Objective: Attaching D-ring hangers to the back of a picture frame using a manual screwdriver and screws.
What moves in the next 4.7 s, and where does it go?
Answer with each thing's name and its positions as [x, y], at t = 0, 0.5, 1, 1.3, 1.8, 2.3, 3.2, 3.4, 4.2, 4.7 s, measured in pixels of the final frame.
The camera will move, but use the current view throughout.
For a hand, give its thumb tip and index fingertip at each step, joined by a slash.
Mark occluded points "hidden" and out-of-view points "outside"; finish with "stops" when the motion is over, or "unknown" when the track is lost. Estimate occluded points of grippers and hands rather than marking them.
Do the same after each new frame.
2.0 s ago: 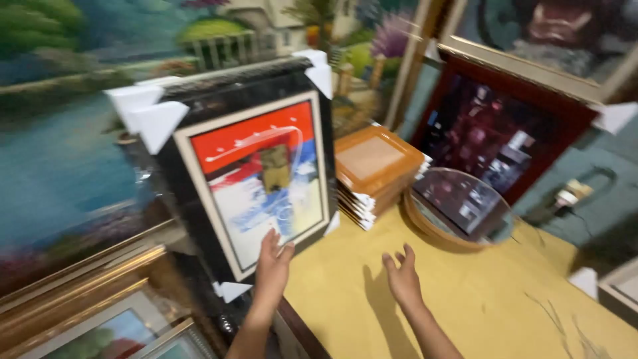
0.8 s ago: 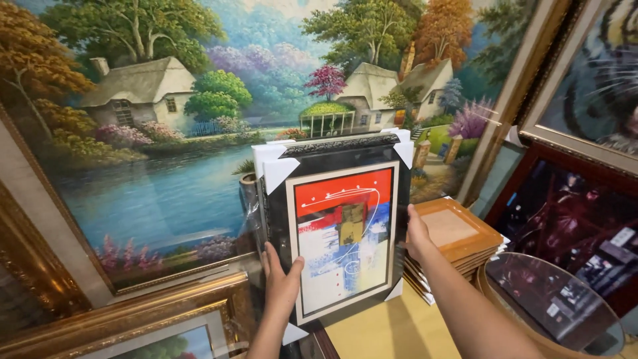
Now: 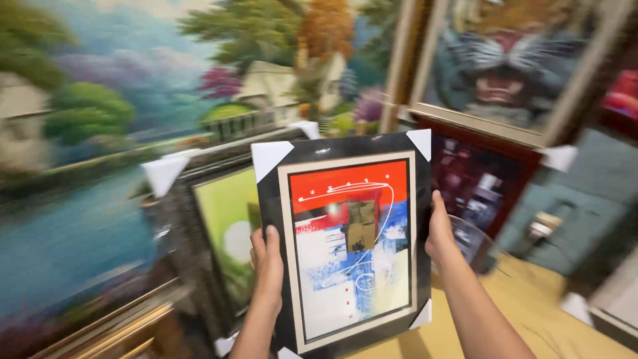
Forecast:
black-framed abstract painting with orange taped back: [351, 247] outside outside outside [543, 327] [582, 277] outside outside outside outside
left hand: [268, 230]/[263, 227] [480, 230]/[491, 236] [510, 295]/[515, 292] [458, 319]/[457, 315] [488, 252]/[466, 247] [632, 262]/outside [405, 315]/[393, 323] [391, 335]/[382, 343] [375, 358]/[359, 350] [364, 338]/[359, 319]
right hand: [436, 192]/[414, 194] outside outside outside outside outside outside outside outside outside

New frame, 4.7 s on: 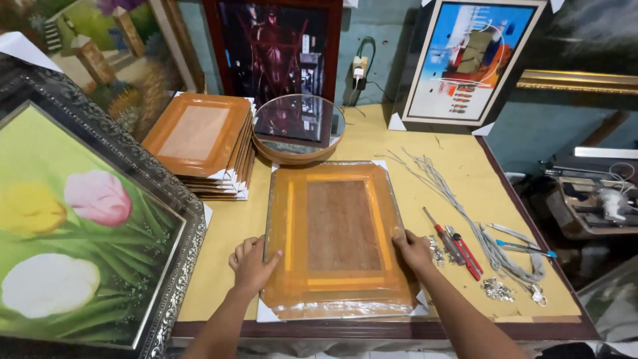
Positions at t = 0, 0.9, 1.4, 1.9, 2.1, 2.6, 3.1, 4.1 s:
left hand: [280, 251]/[265, 239] [279, 254]/[264, 235] [279, 254]/[261, 236] [423, 288]/[417, 258] [450, 286]/[435, 258] [452, 287]/[437, 262] [452, 287]/[439, 263] [444, 263]/[480, 268]
right hand: [394, 235]/[403, 231] [391, 247]/[408, 234] [392, 247]/[407, 234] [465, 271]/[460, 268] [462, 275]/[456, 270] [465, 276]/[460, 271] [513, 300]/[512, 295] [513, 296]/[507, 289]

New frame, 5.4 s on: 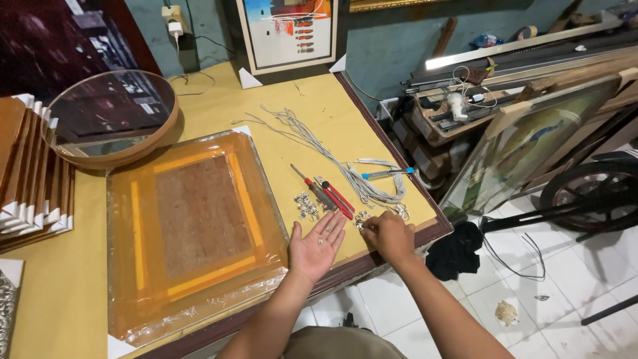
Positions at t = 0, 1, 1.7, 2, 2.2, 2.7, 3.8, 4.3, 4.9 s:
small metal D-ring hangers: [323, 237] [326, 236] [324, 236] [324, 235] [324, 236] hidden [214, 255] [208, 250] [208, 256]
left hand: [293, 223]/[332, 212] [296, 222]/[333, 213] [295, 223]/[330, 213] [296, 221]/[332, 211] [297, 218]/[332, 210] [240, 225]/[248, 232] [182, 252]/[183, 228] [205, 254]/[202, 249] [207, 258]/[204, 251]
right hand: [366, 231]/[365, 229] [352, 219]/[353, 223] [357, 220]/[359, 222] [350, 216]/[350, 218] [347, 211]/[345, 214] [287, 231]/[285, 230] [227, 252]/[222, 249] [217, 250]/[211, 245] [216, 260]/[209, 250]

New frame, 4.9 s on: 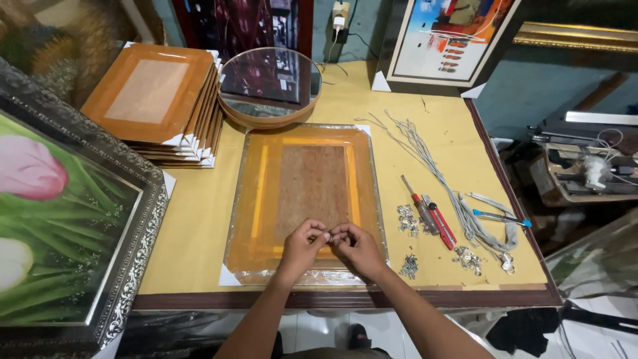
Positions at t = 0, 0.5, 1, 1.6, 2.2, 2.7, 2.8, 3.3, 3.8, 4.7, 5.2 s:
right hand: [336, 241]/[331, 230] [331, 239]/[329, 230] [331, 239]/[327, 229] [329, 242]/[329, 231] [331, 236]/[335, 227] [329, 234]/[333, 227] [330, 235]/[333, 227] [331, 235]/[328, 238] [333, 237]/[330, 246] [334, 234]/[333, 242] [337, 236]/[334, 229]

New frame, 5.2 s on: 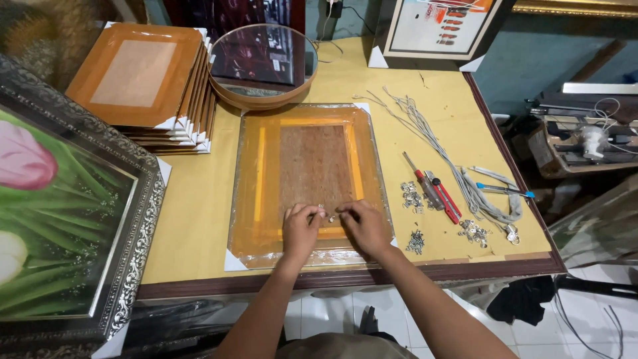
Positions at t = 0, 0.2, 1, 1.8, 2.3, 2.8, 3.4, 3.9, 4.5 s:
small metal D-ring hangers: [328, 215] [328, 215] [321, 212] [357, 186] [362, 181] [361, 179] [365, 172] stops
left hand: [323, 216]/[323, 214] [318, 211]/[319, 209] [317, 205]/[321, 203] [353, 190]/[355, 183] [359, 185]/[358, 181] [357, 183]/[358, 178] [356, 179]/[360, 179] [356, 178]/[359, 179] [360, 185]/[363, 180]
right hand: [342, 216]/[338, 208] [334, 220]/[331, 212] [336, 218]/[338, 219] [357, 189]/[363, 176] [363, 185]/[373, 169] [362, 181]/[372, 167] [364, 171]/[358, 178] [365, 179]/[358, 174] [375, 173]/[364, 182]

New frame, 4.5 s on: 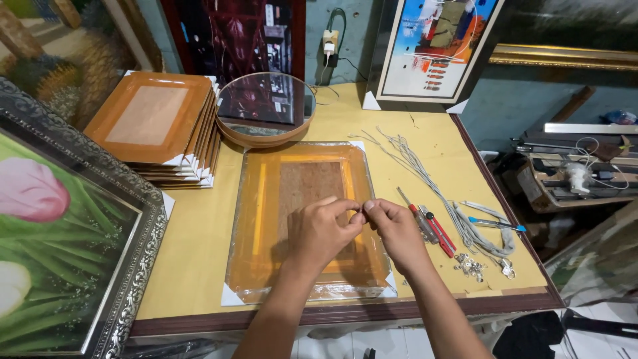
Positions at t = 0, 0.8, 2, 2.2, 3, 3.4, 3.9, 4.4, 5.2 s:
small metal D-ring hangers: [362, 208] [360, 203] [355, 203] [356, 206] [347, 211] [348, 205] [346, 200] [346, 200] [355, 192]
left hand: [354, 217]/[357, 212] [353, 208]/[357, 204] [353, 203]/[351, 205] [353, 206]/[355, 208] [342, 211]/[343, 206] [345, 206]/[346, 204] [310, 186]/[342, 182] [323, 190]/[342, 187] [347, 193]/[348, 186]
right hand: [369, 206]/[359, 215] [362, 207]/[355, 200] [361, 204]/[357, 207] [357, 207]/[354, 212] [353, 210]/[347, 212] [351, 207]/[350, 208] [360, 200]/[357, 199] [349, 212]/[352, 207] [360, 196]/[357, 199]

